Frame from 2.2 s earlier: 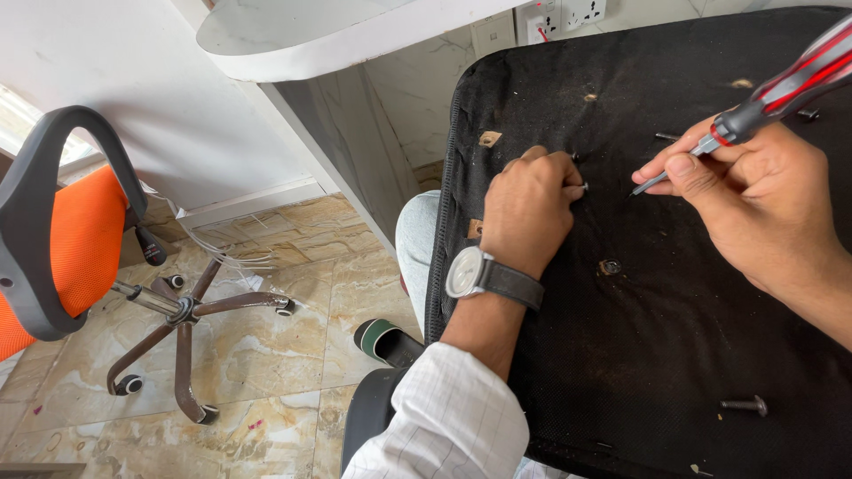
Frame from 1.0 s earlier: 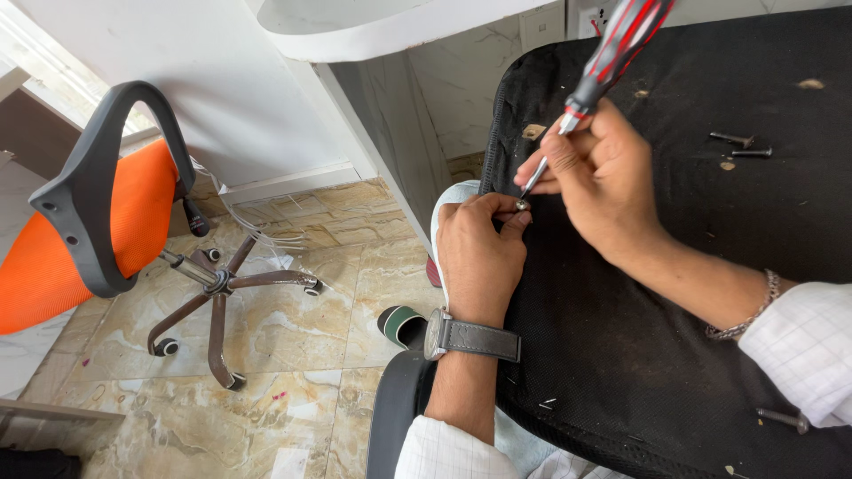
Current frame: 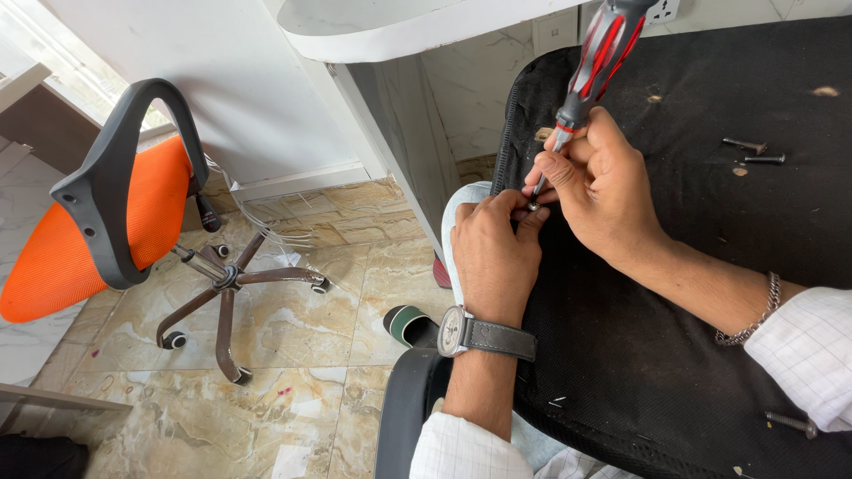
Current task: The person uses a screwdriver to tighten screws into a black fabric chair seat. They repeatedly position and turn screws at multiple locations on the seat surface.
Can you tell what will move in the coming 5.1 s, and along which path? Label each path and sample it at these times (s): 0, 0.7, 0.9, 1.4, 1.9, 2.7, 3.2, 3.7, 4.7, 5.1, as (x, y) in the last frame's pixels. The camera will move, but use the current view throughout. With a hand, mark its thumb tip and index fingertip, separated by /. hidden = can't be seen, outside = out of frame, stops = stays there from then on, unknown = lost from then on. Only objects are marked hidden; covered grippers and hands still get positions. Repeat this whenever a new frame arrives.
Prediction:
red and gray screwdriver: (583, 90) (539, 85) (536, 85) (581, 87) (548, 86) (558, 87) (546, 79) (563, 89) (557, 79) (539, 93)
right hand: (540, 154)/(549, 143) (518, 171)/(522, 172) (518, 173)/(523, 173) (529, 166)/(529, 172) (518, 168)/(538, 180) (533, 163)/(524, 163) (530, 161)/(530, 161) (533, 164)/(531, 170) (535, 163)/(527, 161) (524, 173)/(522, 170)

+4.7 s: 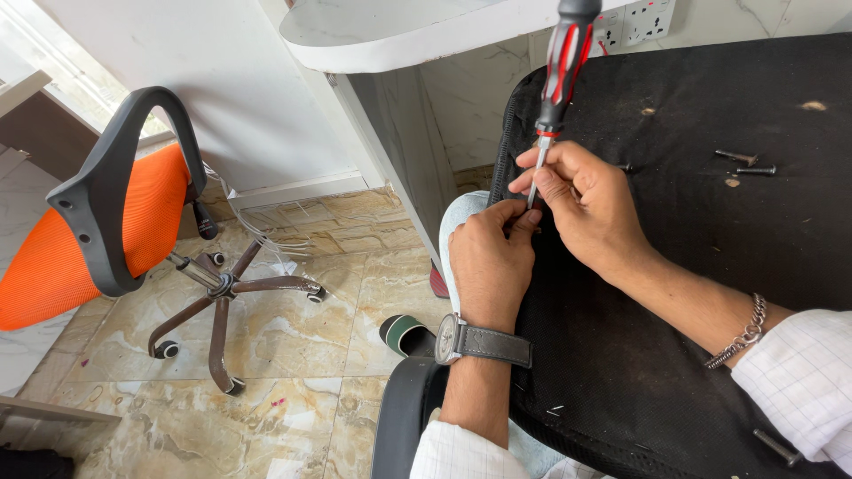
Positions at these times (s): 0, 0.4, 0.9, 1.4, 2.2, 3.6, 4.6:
red and gray screwdriver: (556, 93) (539, 106) (561, 99) (560, 101) (550, 109) (545, 115) (532, 114)

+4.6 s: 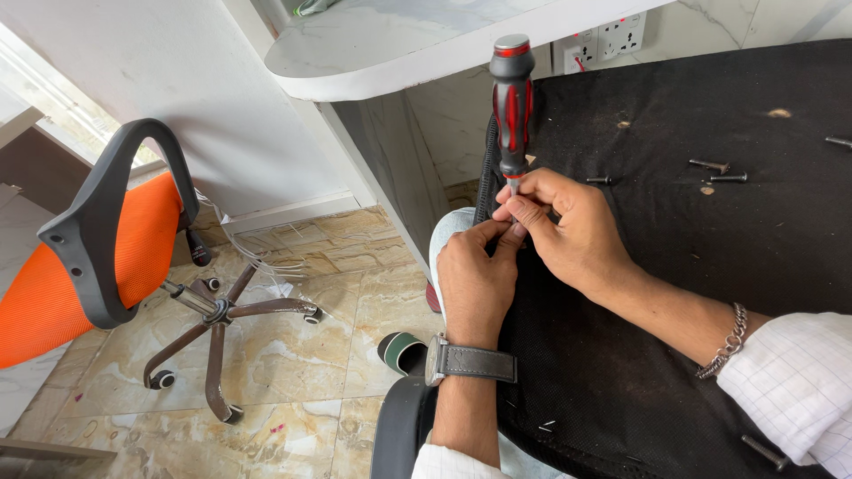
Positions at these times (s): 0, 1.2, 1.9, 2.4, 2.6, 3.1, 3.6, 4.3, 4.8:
red and gray screwdriver: (513, 130) (534, 123) (553, 128) (535, 136) (530, 135) (543, 135) (539, 128) (537, 132) (528, 140)
left hand: (524, 223)/(511, 226) (525, 224)/(513, 226) (528, 236)/(513, 229) (527, 240)/(515, 223) (526, 237)/(505, 209) (525, 233)/(507, 236) (524, 232)/(512, 232) stops

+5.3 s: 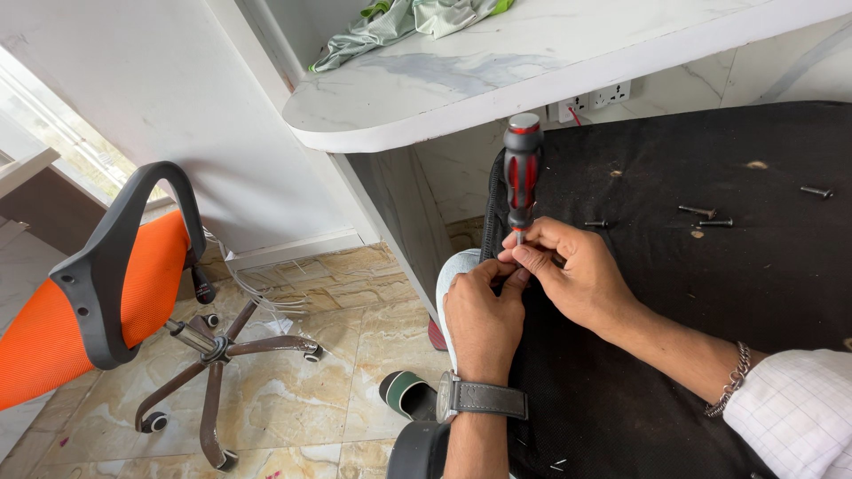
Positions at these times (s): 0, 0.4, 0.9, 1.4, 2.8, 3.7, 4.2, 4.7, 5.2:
red and gray screwdriver: (520, 189) (538, 184) (537, 183) (518, 181) (536, 180) (524, 187) (527, 189) (529, 190) (540, 194)

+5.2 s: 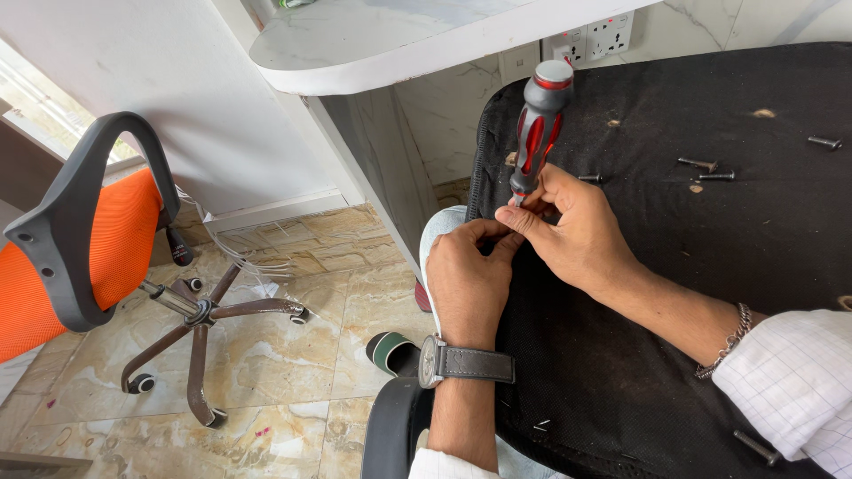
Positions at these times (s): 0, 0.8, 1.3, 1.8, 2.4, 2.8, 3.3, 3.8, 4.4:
red and gray screwdriver: (534, 149) (510, 156) (521, 152) (532, 148) (540, 137) (676, 79) (732, 77) (698, 118) (695, 119)
black screw: (590, 177) (590, 177) (590, 177) (590, 177) (590, 177) (590, 177) (601, 175) (592, 164) (511, 152)
left hand: (518, 232)/(502, 227) (510, 231)/(498, 225) (518, 232)/(499, 227) (518, 230)/(500, 226) (522, 229)/(506, 226) (567, 215)/(544, 193) (593, 175)/(590, 173) (595, 172)/(589, 161) (516, 156)/(507, 149)
right hand: (502, 213)/(510, 205) (492, 217)/(511, 212) (500, 213)/(501, 210) (501, 210)/(498, 211) (504, 206)/(508, 201) (607, 130)/(613, 150) (661, 124)/(662, 136) (611, 151)/(612, 155) (620, 145)/(636, 124)

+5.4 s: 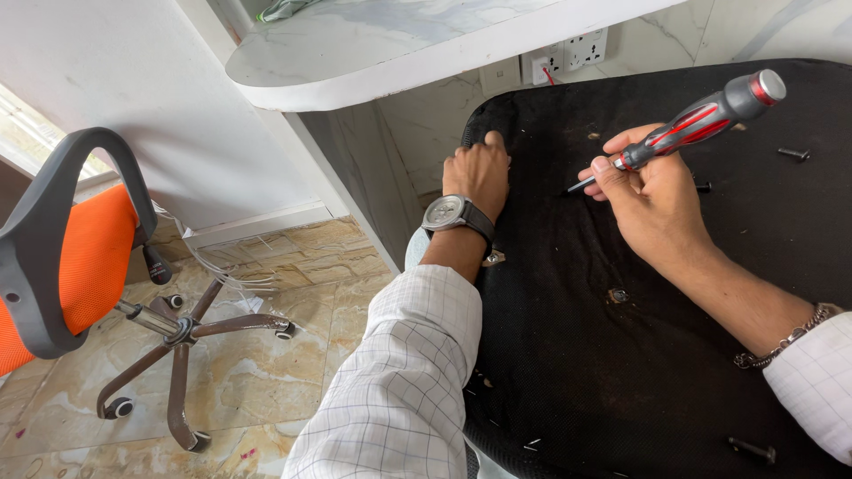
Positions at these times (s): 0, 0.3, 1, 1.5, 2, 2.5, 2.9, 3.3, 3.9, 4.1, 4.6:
red and gray screwdriver: (676, 136) (676, 135) (671, 134) (582, 82) (560, 110) (567, 107) (547, 98) (555, 108) (549, 100) stops
left hand: (505, 159)/(489, 158) (512, 165)/(497, 160) (510, 171)/(493, 184) (504, 181)/(490, 189) (504, 185)/(486, 177) (504, 192)/(495, 181) (510, 195)/(501, 186) (515, 188)/(504, 179) (514, 181)/(500, 180) (511, 176)/(496, 173) (510, 178)/(493, 178)
right hand: (599, 162)/(609, 149) (600, 162)/(610, 151) (598, 166)/(604, 162) (533, 133)/(546, 132) (510, 140)/(526, 134) (509, 139)/(523, 135) (504, 142)/(518, 133) (506, 140)/(519, 130) (502, 143)/(515, 137) stops

